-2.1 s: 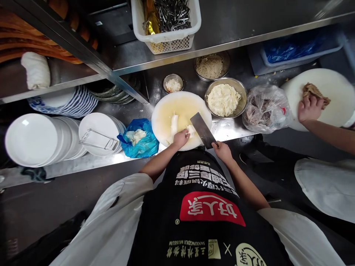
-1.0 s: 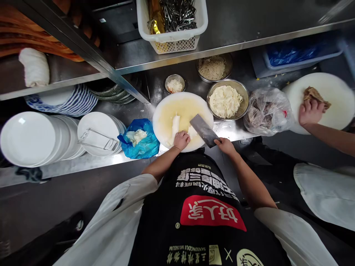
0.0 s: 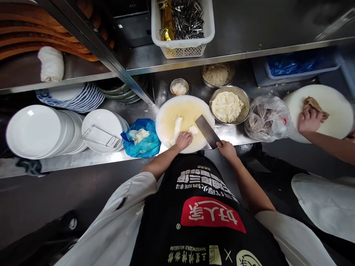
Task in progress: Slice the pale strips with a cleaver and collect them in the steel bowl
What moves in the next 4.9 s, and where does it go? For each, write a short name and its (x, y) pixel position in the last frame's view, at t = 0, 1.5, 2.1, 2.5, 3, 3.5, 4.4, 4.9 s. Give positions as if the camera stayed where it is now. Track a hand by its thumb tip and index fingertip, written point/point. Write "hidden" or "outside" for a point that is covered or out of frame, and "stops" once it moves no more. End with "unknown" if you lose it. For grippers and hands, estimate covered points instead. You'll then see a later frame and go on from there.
steel cleaver with black handle: (209, 132) (205, 142) (202, 146) (200, 141) (208, 136) (203, 136) (213, 129) (204, 131)
left hand: (190, 139)/(192, 139) (187, 137)/(190, 139) (186, 137)/(189, 137) (185, 142)/(188, 142) (192, 141)/(191, 134) (200, 127)/(198, 121) unknown
right hand: (218, 143)/(219, 146) (216, 156)/(217, 156) (215, 160)/(216, 161) (212, 155)/(214, 156) (219, 150)/(221, 153) (207, 148)/(210, 151) (220, 148)/(220, 148) (210, 150)/(209, 148)

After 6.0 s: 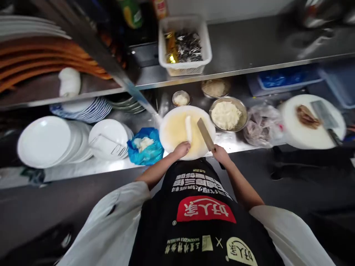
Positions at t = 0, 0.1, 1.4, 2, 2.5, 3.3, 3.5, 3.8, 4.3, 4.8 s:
steel cleaver with black handle: (206, 134) (205, 137) (200, 135) (198, 134) (199, 148) (198, 153) (199, 157) (199, 162) (198, 154) (194, 143)
long pale food strip: (189, 130) (188, 132) (187, 135) (186, 137) (186, 137) (187, 136) stops
left hand: (186, 149)/(189, 150) (186, 152)/(190, 151) (186, 156)/(190, 153) (185, 158)/(190, 157) (185, 159)/(188, 159) (185, 160)/(189, 159) (185, 161)/(189, 159) (185, 161)/(189, 159) (184, 162)/(188, 159) (186, 160)/(187, 155)
right hand: (212, 150)/(211, 150) (212, 151)/(212, 151) (211, 147)/(210, 148) (209, 151)/(210, 152) (210, 161)/(210, 162) (210, 169)/(211, 170) (210, 172)/(211, 173) (211, 176)/(213, 178) (209, 171)/(210, 169) (207, 160)/(209, 160)

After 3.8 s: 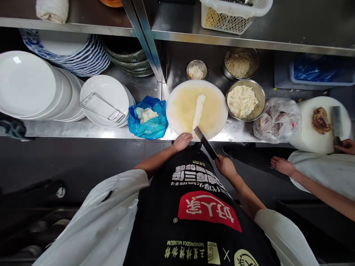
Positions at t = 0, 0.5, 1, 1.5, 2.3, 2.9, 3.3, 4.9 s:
steel cleaver with black handle: (206, 143) (206, 135) (205, 123) (207, 120) (209, 104) (221, 125) (219, 122) (236, 128)
left hand: (190, 140)/(194, 138) (189, 141)/(193, 138) (192, 139)/(194, 134) (193, 130)/(192, 131) (192, 124)/(192, 123) (210, 99)/(213, 90) unknown
right hand: (216, 159)/(216, 161) (216, 153)/(216, 152) (216, 142)/(217, 143) (219, 131)/(220, 133) (223, 115)/(223, 117) (226, 138)/(230, 144) (224, 135)/(226, 140) (241, 150)/(237, 140)

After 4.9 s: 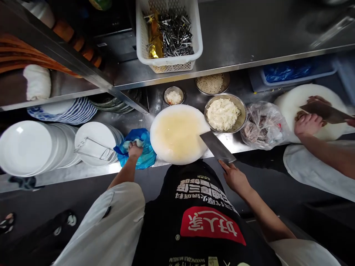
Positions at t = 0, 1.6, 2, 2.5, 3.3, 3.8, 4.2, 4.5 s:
steel cleaver with black handle: (217, 149) (200, 140) (198, 139) (202, 142) (190, 143) (203, 137) stops
small pale food strip: hidden (126, 137) (162, 124) (183, 137) (179, 145) (184, 136) (181, 130) (179, 126)
left hand: (142, 148)/(136, 143) (130, 141)/(129, 136) (162, 126)/(162, 121) (177, 150)/(180, 146) (175, 155)/(178, 152) (177, 143)/(180, 141) (177, 118)/(181, 117) (178, 141)/(181, 140)
right hand: (226, 172)/(221, 161) (209, 157)/(206, 148) (207, 157)/(206, 148) (212, 159)/(210, 156) (204, 152)/(208, 154) (210, 151)/(211, 153) (210, 150)/(210, 152) (209, 154)/(209, 154)

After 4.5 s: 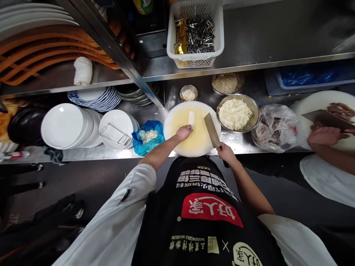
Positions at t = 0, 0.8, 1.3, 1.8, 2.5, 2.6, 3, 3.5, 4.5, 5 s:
steel cleaver with black handle: (212, 131) (202, 126) (202, 134) (202, 140) (201, 135) (200, 130) (198, 116) (213, 134) (219, 127) (219, 138)
left hand: (189, 132)/(191, 132) (188, 143)/(192, 138) (188, 143)/(192, 139) (188, 143)/(192, 139) (188, 143)/(192, 139) (188, 143)/(192, 139) (188, 143)/(192, 139) (193, 122)/(193, 117) (219, 114)/(220, 109) (150, 130)/(149, 130)
right hand: (217, 147)/(218, 148) (211, 141)/(211, 140) (212, 149)/(213, 149) (213, 155)/(214, 156) (212, 148)/(213, 147) (211, 145)/(212, 143) (210, 133)/(211, 133) (222, 148)/(225, 152) (218, 141)/(222, 147) (220, 151)/(225, 155)

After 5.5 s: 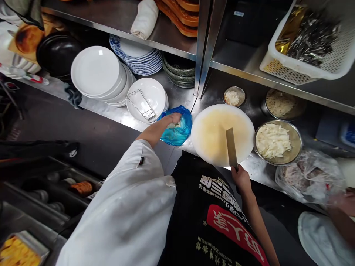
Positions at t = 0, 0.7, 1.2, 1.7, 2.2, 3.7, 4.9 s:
steel cleaver with black handle: (231, 148) (231, 147) (243, 148) (241, 150) (235, 145) (229, 133) (241, 144)
wide pale food strip: hidden (191, 109) (224, 128) (222, 129) (217, 134) (217, 134) hidden
left hand: (181, 114)/(180, 115) (190, 100)/(190, 101) (218, 131)/(219, 131) (217, 130)/(218, 122) (204, 137)/(207, 129) (204, 140)/(206, 132) unknown
right hand: (233, 167)/(233, 167) (231, 165)/(231, 166) (242, 165)/(241, 168) (244, 171)/(242, 169) (241, 166)/(240, 165) (237, 153)/(237, 152) (243, 163)/(240, 163)

